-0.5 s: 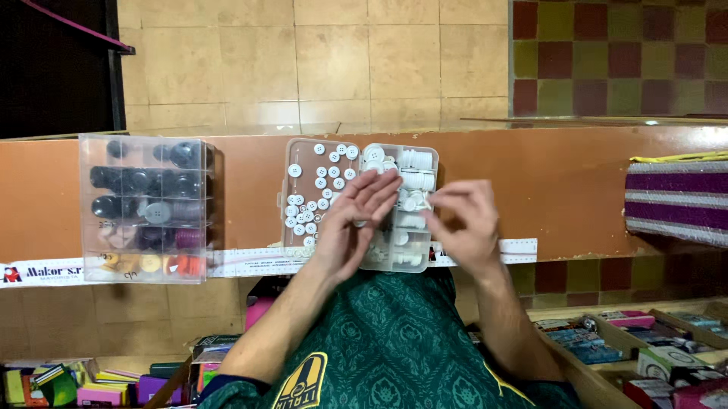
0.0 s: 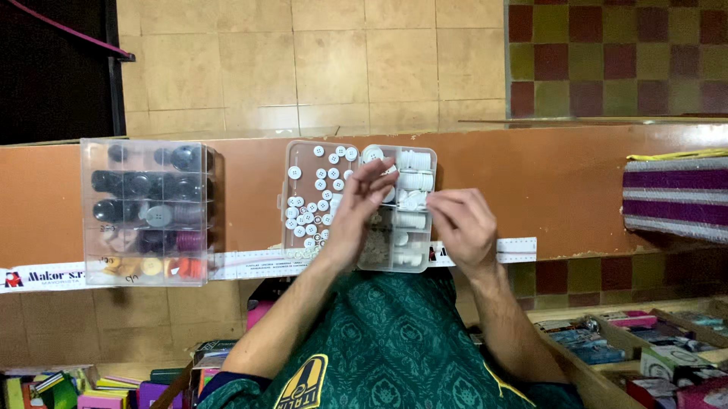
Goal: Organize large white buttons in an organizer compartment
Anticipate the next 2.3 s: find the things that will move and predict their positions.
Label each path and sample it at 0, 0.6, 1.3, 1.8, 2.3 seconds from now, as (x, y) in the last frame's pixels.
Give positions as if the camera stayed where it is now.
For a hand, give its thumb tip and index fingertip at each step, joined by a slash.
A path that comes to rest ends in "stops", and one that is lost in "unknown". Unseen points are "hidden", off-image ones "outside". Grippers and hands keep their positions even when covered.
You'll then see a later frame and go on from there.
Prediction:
left hand: (379, 193)/(380, 160) (392, 213)/(406, 199) (256, 219)/(264, 207) (266, 227)/(271, 222) (246, 203)/(274, 198)
right hand: (430, 205)/(427, 201) (425, 206)/(424, 198) (411, 204)/(413, 194) (320, 209)/(322, 202) (254, 221)/(251, 205)

